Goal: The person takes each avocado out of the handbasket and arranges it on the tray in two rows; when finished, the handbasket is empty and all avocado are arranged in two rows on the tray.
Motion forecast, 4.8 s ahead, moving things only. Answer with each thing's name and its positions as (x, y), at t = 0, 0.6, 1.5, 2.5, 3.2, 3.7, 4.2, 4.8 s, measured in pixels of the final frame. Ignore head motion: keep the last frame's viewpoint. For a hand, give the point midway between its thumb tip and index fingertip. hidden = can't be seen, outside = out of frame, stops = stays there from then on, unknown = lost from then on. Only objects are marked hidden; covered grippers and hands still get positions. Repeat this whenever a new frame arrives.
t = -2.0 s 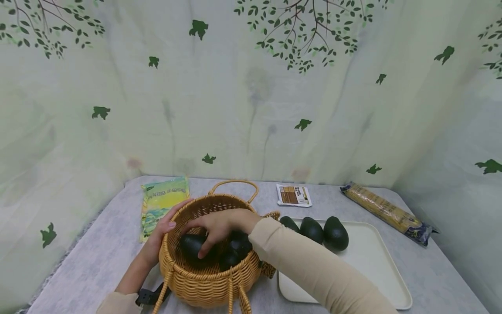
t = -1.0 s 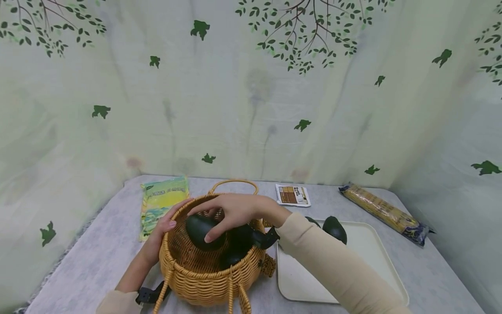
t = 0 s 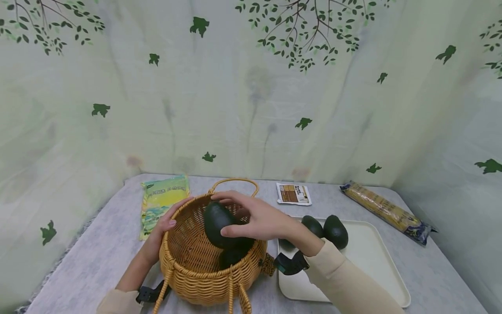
dark green avocado: (220, 224) (238, 222) (263, 221) (293, 247) (293, 265) (292, 266) (291, 271) (291, 271)
right hand: (209, 215) (230, 206) (251, 216) (284, 240) (282, 259) (280, 260) (284, 256) (286, 241)

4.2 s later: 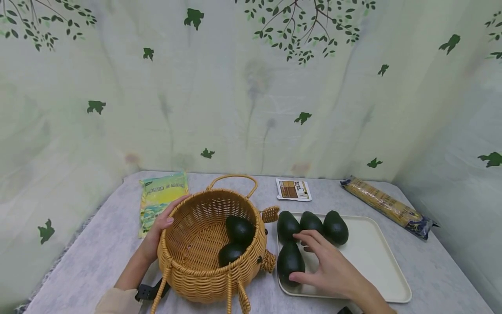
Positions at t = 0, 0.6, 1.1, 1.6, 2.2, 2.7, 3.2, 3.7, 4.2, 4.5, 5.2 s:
right hand: (283, 253) (285, 239) (268, 225) (240, 216) (212, 216) (202, 215) (200, 218) (199, 222) (194, 224) (191, 222) (193, 231)

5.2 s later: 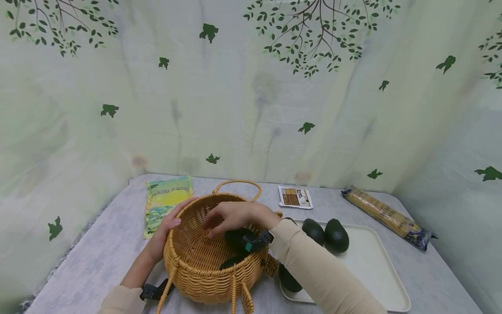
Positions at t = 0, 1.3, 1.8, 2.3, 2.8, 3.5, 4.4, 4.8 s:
dark green avocado: (238, 239) (237, 242) (239, 242) (228, 243) (217, 242) (219, 243) (210, 237) (208, 232)
right hand: (199, 232) (208, 241) (213, 244) (201, 232) (200, 233) (204, 239) (199, 233) (198, 228)

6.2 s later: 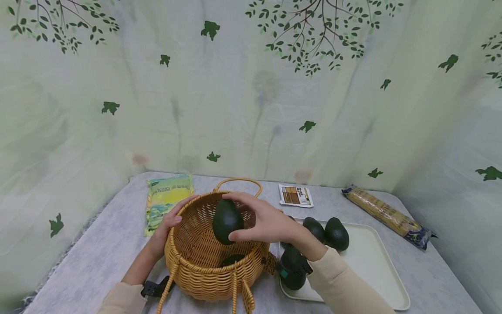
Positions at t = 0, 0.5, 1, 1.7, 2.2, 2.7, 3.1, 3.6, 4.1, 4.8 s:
dark green avocado: (227, 222) (245, 222) (261, 229) (290, 239) (309, 243) (320, 252) (321, 257) (320, 265) (320, 265) (317, 271)
right hand: (218, 215) (236, 216) (253, 223) (282, 232) (300, 237) (311, 247) (311, 252) (309, 260) (310, 261) (313, 255)

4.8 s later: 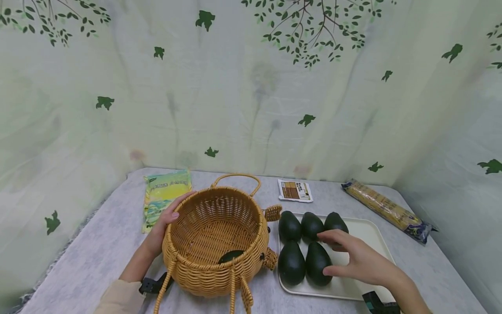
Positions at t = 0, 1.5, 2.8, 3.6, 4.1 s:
right hand: (312, 251) (265, 217) (224, 208) (201, 226) (205, 241)

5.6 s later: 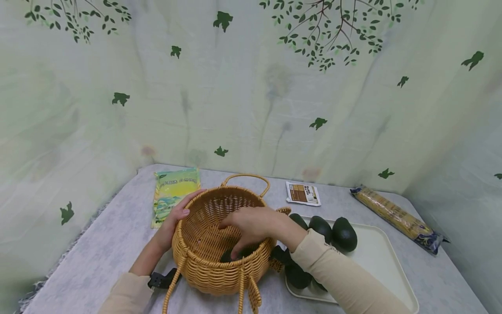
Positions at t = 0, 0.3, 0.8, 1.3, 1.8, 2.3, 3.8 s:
dark green avocado: (238, 253) (240, 238) (240, 234) (241, 232) (240, 233) (237, 235) (229, 244)
right hand: (217, 238) (216, 224) (219, 230) (222, 231) (227, 230) (223, 235) (212, 220)

